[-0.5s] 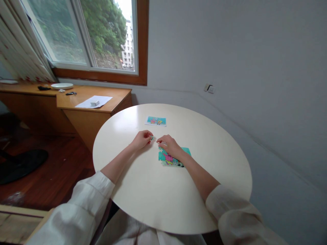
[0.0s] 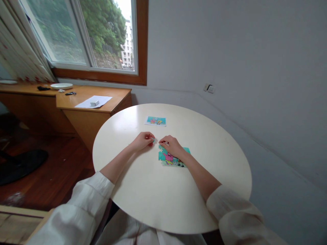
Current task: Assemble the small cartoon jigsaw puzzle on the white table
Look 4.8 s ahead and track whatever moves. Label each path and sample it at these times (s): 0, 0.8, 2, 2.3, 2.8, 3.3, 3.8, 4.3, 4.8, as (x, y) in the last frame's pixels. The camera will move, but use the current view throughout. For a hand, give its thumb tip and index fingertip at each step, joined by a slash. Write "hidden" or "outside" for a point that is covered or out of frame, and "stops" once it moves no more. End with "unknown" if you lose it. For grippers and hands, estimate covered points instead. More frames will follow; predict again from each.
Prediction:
teal jigsaw piece: (154, 140) (155, 142) (158, 143) (158, 142) (164, 140) (160, 145) (160, 147) stops
left hand: (154, 140)/(154, 140) (156, 142)/(156, 140) (159, 142)/(157, 140) (157, 140)/(155, 140) (146, 139)/(145, 140) (149, 143)/(148, 144) (151, 145)/(149, 146) (156, 149)/(150, 148) (153, 147)/(159, 147)
right hand: (161, 144)/(159, 145) (165, 145)/(161, 148) (160, 145)/(155, 141) (160, 143)/(158, 141) (166, 139)/(162, 139) (162, 142)/(158, 142) (159, 148)/(156, 149) (160, 149)/(157, 149) (165, 139)/(164, 139)

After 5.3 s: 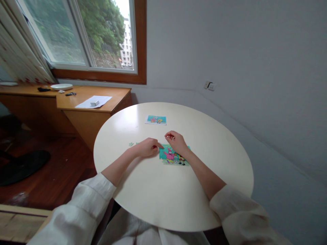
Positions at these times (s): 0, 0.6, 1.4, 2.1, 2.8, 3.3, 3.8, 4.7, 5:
left hand: (154, 149)/(164, 150) (154, 148)/(163, 150) (143, 146)/(143, 143) (143, 148)/(142, 144) (144, 147)/(143, 145) (143, 146)/(144, 145) (143, 146)/(146, 145) (145, 147)/(145, 145) (146, 147)/(146, 145)
right hand: (167, 137)/(165, 138) (166, 138)/(164, 138) (167, 138)/(165, 139) (167, 138)/(165, 139) (166, 139)/(164, 139) (180, 137)/(178, 137) (186, 139)/(184, 138) stops

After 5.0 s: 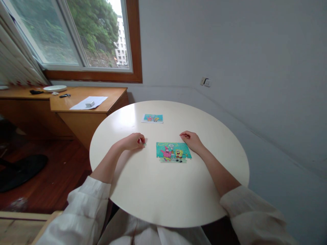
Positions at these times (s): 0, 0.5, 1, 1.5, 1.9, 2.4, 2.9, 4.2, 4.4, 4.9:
pale green jigsaw piece: (144, 144) (147, 144) (156, 153) (159, 157) (159, 158) stops
left hand: (143, 147)/(143, 145) (144, 147)/(145, 146) (154, 155)/(156, 155) (158, 159)/(157, 159) (157, 158)/(158, 159) (157, 158)/(158, 158) (158, 159)/(157, 158) (138, 136)/(135, 138) (131, 143)/(130, 141) (127, 145)/(128, 143)

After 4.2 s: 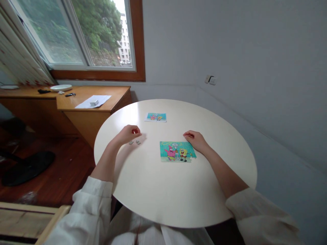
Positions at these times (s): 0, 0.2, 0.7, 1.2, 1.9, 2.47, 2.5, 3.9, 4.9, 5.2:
pale green jigsaw piece: (131, 143) (131, 142) (130, 141) (135, 138) (135, 138) (135, 138) (135, 138) (174, 141) (169, 135) (173, 137)
pale green jigsaw piece: (138, 142) (138, 142) (138, 142) (138, 142) (138, 141) hidden hidden (176, 141) (175, 141) (181, 134)
left hand: (142, 135)/(139, 136) (135, 141)/(134, 139) (131, 143)/(132, 141) (137, 142)/(139, 141) (138, 142)/(138, 141) (138, 142)/(139, 140) (138, 141)/(139, 140) (180, 138)/(175, 143) (170, 135)/(170, 138) (175, 138)/(172, 142)
right hand: (186, 137)/(183, 137) (185, 137)/(184, 137) (186, 137)/(183, 137) (185, 137)/(184, 137) (185, 137)/(183, 137) (185, 137)/(183, 137) (185, 137)/(184, 137) (175, 143)/(176, 140) (177, 143)/(175, 141) (181, 136)/(182, 135)

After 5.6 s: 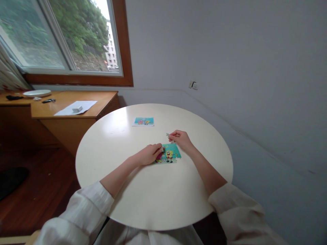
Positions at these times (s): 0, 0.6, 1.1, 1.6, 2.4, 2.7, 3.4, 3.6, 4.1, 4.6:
cartoon jigsaw puzzle: (165, 154) (156, 144) stops
pale green jigsaw piece: (161, 149) hidden hidden hidden hidden (159, 142) (159, 143) (160, 142) (165, 138) (171, 145)
pale green jigsaw piece: (168, 135) (169, 139) (168, 145) (168, 147) stops
left hand: (163, 151)/(163, 153) (154, 143)/(156, 144) (154, 144)/(157, 145) (154, 145)/(156, 146) (155, 141)/(154, 145) (158, 144)/(158, 149) (160, 143)/(158, 149) (159, 143)/(158, 148) (156, 141)/(156, 145) (156, 146)/(156, 140)
right hand: (167, 136)/(171, 137) (167, 140)/(171, 141) (168, 146)/(171, 148) (168, 146)/(171, 149) (169, 137)/(172, 140) (162, 142)/(159, 140) (160, 144)/(160, 142) (161, 144)/(158, 139) (165, 139)/(163, 137) (170, 144)/(170, 144)

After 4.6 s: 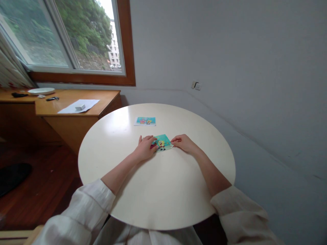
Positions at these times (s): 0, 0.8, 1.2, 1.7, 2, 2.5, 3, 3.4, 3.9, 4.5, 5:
cartoon jigsaw puzzle: (158, 144) (158, 144) (158, 144) (158, 144) (158, 143) (156, 142) (155, 138) (155, 137) (155, 134) stops
left hand: (157, 146)/(157, 140) (158, 148)/(157, 142) (158, 148)/(158, 141) (158, 148)/(157, 141) (158, 149)/(158, 142) (157, 150)/(152, 143) (154, 144)/(151, 136) unknown
right hand: (171, 144)/(171, 144) (171, 145)/(171, 144) (171, 146)/(171, 145) (172, 146)/(172, 144) (170, 140)/(170, 139) (161, 148)/(162, 139) unknown

